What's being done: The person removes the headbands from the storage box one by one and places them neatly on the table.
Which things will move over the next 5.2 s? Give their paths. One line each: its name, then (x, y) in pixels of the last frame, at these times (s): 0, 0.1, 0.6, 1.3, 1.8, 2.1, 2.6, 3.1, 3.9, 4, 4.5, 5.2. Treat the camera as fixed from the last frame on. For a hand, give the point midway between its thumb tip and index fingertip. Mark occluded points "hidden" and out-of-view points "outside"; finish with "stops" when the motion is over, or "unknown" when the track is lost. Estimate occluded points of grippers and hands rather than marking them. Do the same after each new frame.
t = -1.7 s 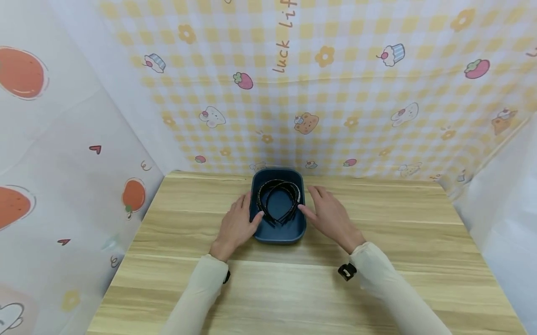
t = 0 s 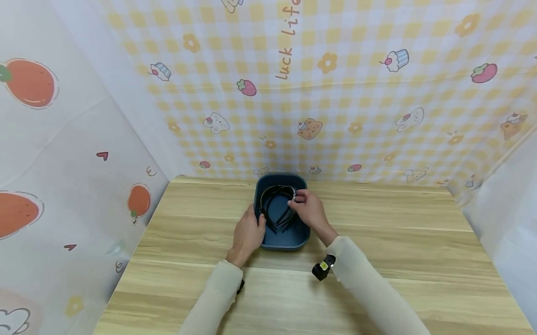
thin black headband: (278, 204) (278, 204) (280, 204) (282, 200) (287, 197) (294, 194) (306, 192) (314, 192) (323, 192) (324, 193) (328, 193) (326, 197)
right hand: (290, 197) (289, 198) (291, 201) (296, 198) (301, 194) (311, 191) (323, 191) (331, 192) (340, 194) (341, 195) (344, 196) (342, 199)

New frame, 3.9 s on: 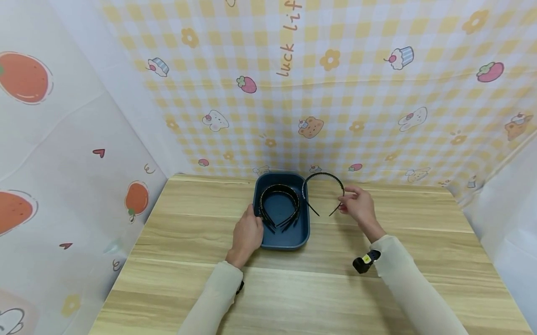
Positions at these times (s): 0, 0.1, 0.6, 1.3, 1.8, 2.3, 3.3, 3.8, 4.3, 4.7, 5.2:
thin black headband: (323, 192) (325, 193) (328, 192) (326, 197) (327, 202) stops
right hand: (340, 194) (341, 195) (344, 196) (342, 199) (342, 201) (342, 203) (342, 205) (342, 205) (334, 199) (320, 195) (299, 197)

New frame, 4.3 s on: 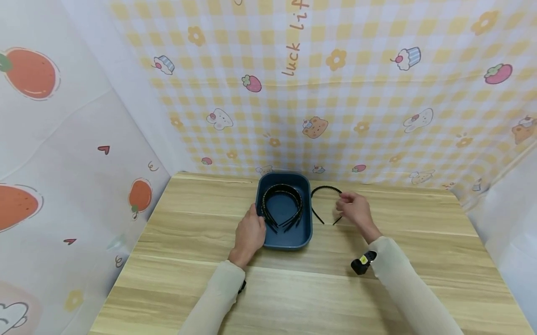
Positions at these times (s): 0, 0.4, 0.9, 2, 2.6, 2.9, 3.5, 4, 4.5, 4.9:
right hand: (337, 200) (323, 196) (303, 197) (290, 195) (288, 194) (289, 193) (286, 197) (289, 197) (294, 195) (301, 194)

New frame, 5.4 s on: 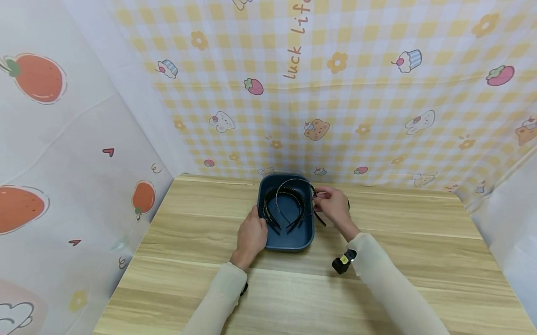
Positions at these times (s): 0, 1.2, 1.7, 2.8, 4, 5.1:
thin black headband: (296, 199) (322, 200) (329, 201) (352, 207) (373, 211) (369, 210)
right hand: (312, 195) (337, 196) (345, 197) (370, 204) (390, 209) (389, 209)

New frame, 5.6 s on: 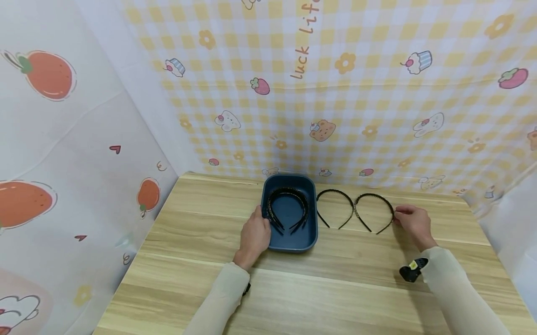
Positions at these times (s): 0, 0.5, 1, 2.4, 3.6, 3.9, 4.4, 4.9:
right hand: (395, 213) (387, 206) (364, 202) (314, 200) (296, 198) (293, 198) stops

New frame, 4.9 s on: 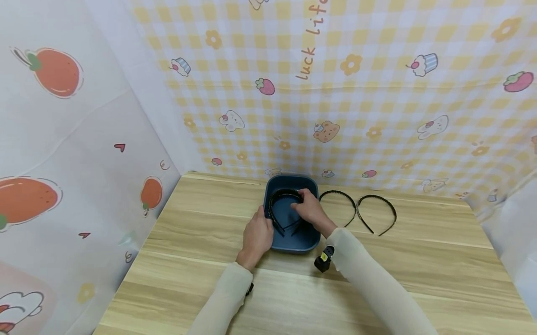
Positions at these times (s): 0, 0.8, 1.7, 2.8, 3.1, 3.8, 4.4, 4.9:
thin black headband: (287, 207) (286, 208) (286, 207) (288, 207) (291, 206) (304, 202) (321, 203) (332, 208)
right hand: (293, 198) (294, 198) (294, 201) (302, 201) (305, 200) (322, 200) (337, 201) (350, 206)

